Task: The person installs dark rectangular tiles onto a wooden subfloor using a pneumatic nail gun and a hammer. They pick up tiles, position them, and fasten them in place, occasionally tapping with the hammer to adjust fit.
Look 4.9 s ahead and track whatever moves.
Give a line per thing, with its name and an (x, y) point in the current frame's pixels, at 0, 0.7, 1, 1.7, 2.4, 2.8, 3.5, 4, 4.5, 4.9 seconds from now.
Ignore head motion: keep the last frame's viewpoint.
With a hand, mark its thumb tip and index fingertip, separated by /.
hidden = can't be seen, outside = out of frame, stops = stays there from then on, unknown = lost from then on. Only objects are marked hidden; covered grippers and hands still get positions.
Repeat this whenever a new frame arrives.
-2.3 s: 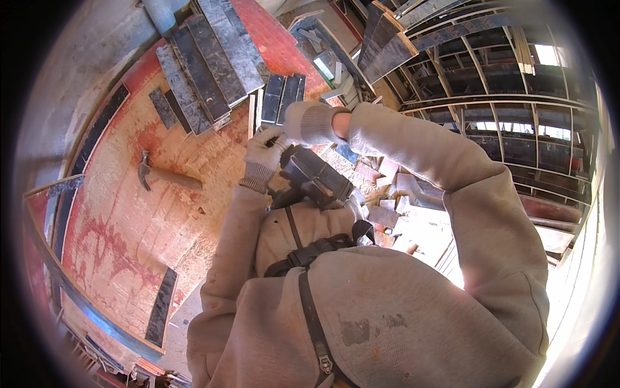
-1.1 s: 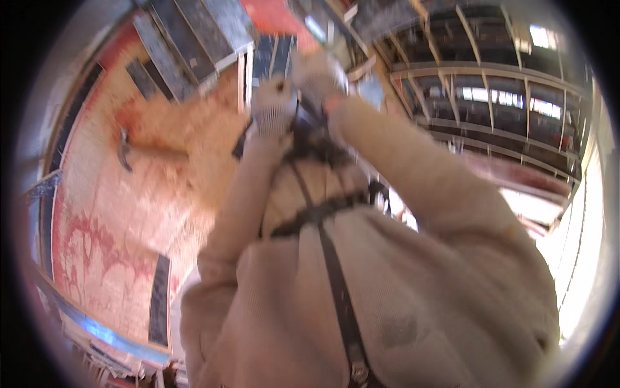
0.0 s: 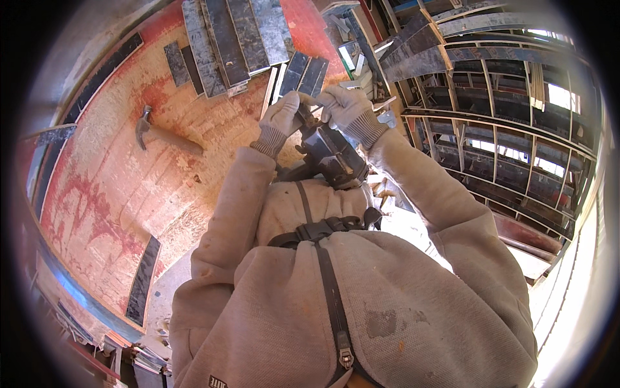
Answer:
black pneumatic nail gun: (329, 155) (329, 156) (329, 154) (331, 155) (317, 147) (291, 129) (255, 190) (107, 217) hidden hidden
left hand: (293, 93)/(311, 102) (315, 113)/(314, 116) (315, 115)/(314, 116) (313, 124)/(315, 119) (298, 102)/(289, 103) (200, 114)/(222, 116) (145, 339)/(141, 336) (39, 213)/(46, 207) (35, 180)/(41, 172) (41, 175)/(44, 172)
right hand: (318, 98)/(318, 104) (323, 95)/(319, 79) (344, 109)/(335, 102) (316, 115)/(325, 113) (350, 63)/(351, 62) (284, 151)/(282, 149) (268, 187)/(269, 180) (155, 213)/(158, 210) unknown

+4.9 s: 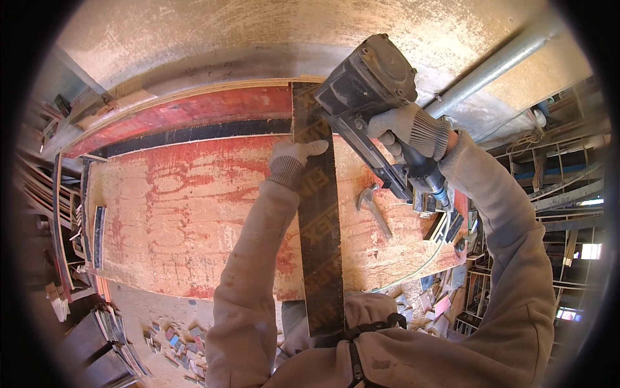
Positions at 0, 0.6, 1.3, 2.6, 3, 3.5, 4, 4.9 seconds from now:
black pneumatic nail gun: (370, 97) (378, 77) (421, 111) (417, 244) stops
claw hammer with wooden handle: (374, 209) (374, 209) (374, 209) (368, 205) (367, 137) (357, 76) (348, 57) (373, 90)
right hand: (372, 130)/(381, 134) (385, 113)/(390, 117) (408, 137)/(409, 140) (364, 215)/(365, 206) (370, 159)/(369, 164) (349, 86)/(359, 94) (341, 77)/(352, 83) (359, 110)/(366, 111)

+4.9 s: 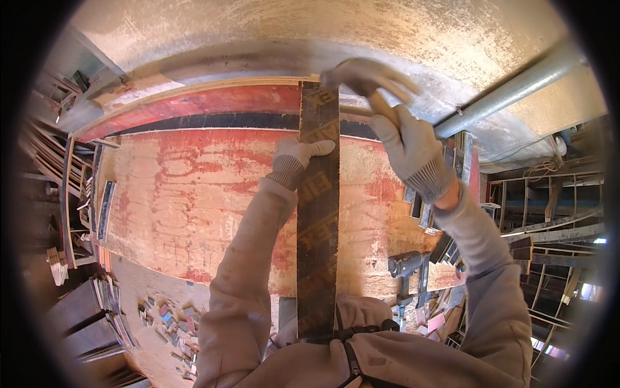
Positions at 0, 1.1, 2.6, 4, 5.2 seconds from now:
black pneumatic nail gun: (408, 266) hidden (149, 239) (121, 230) (121, 230)
claw hammer with wooden handle: (380, 100) (379, 193) hidden hidden hidden
short dark plywood piece: (106, 210) (106, 210) (106, 210) (78, 263) (82, 255)
left hand: (328, 145)/(321, 143) (303, 143)/(295, 139) (111, 263)/(105, 258) (90, 268)/(83, 249) (86, 266)/(80, 246)
right hand: (365, 119)/(375, 120) (382, 216)/(393, 209) (178, 238)/(188, 229) (110, 263)/(111, 261) (82, 262)/(88, 262)

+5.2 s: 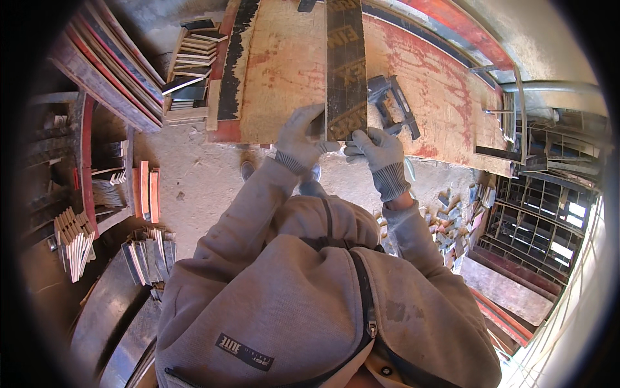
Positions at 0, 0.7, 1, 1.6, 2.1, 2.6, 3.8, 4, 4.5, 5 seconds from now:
black pneumatic nail gun: (385, 97) (385, 97) (378, 95) (432, 152) (427, 167) (422, 166) (428, 145) (427, 137) (424, 136) (424, 147)
short dark plywood piece: (318, 126) (335, 131) (349, 120) hidden hidden hidden (328, 124) stops
left hand: (338, 145)/(323, 106) (336, 155)/(334, 122) (335, 157)/(333, 128) (338, 148)/(337, 119) (339, 150)/(340, 118) (342, 150)/(343, 120) (342, 145)/(334, 103) (339, 145)/(337, 112) (341, 146)/(339, 115) (338, 146)/(338, 118)
right hand: (357, 131)/(353, 135) (373, 122)/(368, 122) (371, 117)/(393, 101) (416, 171)/(417, 180) (408, 211)/(420, 228) (405, 213)/(417, 228) (418, 195)/(412, 191) (430, 177)/(410, 162) (444, 148)/(418, 136) (455, 133)/(414, 141)

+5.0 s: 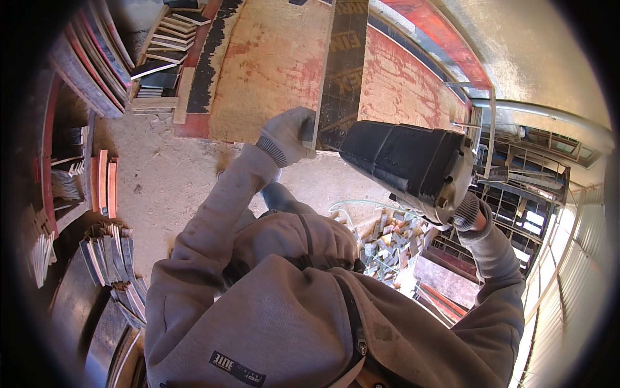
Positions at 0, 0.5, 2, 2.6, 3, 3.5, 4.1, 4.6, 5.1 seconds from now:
black pneumatic nail gun: (407, 167) (431, 154) outside outside outside outside outside stops
left hand: (316, 154)/(318, 125) (309, 149)/(312, 117) outside outside outside outside outside stops
right hand: (439, 158)/(395, 159) (441, 157)/(426, 154) outside outside outside/(419, 0) outside/(410, 0) outside/(416, 6) outside/(412, 3) outside/(418, 5)

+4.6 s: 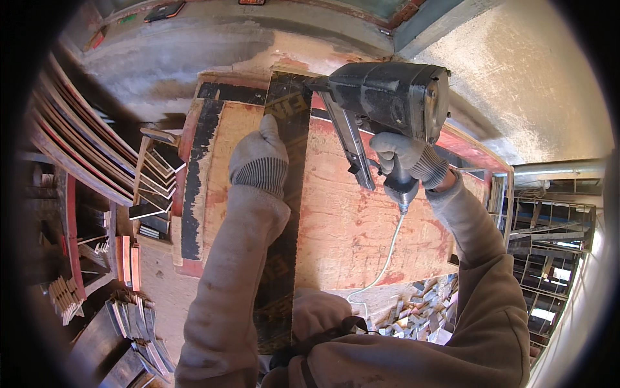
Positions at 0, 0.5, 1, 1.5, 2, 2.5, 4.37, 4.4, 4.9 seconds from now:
black pneumatic nail gun: (386, 107) (392, 110) (382, 115) (369, 130) (416, 170) (386, 340) (476, 238) stops
left hand: (268, 114)/(260, 143) (268, 114)/(261, 143) (263, 121)/(260, 151) (260, 125)/(260, 147) (273, 118)/(254, 149) (273, 113)/(245, 109) (477, 230)/(468, 227) (482, 223)/(473, 219) (451, 221)/(441, 215)
right hand: (369, 142)/(381, 151) (379, 148)/(387, 157) (376, 165)/(385, 176) (374, 188)/(381, 197) (405, 217)/(401, 212) (367, 342)/(369, 336) (478, 208)/(472, 210) (477, 209)/(473, 210) (503, 223)/(499, 222)

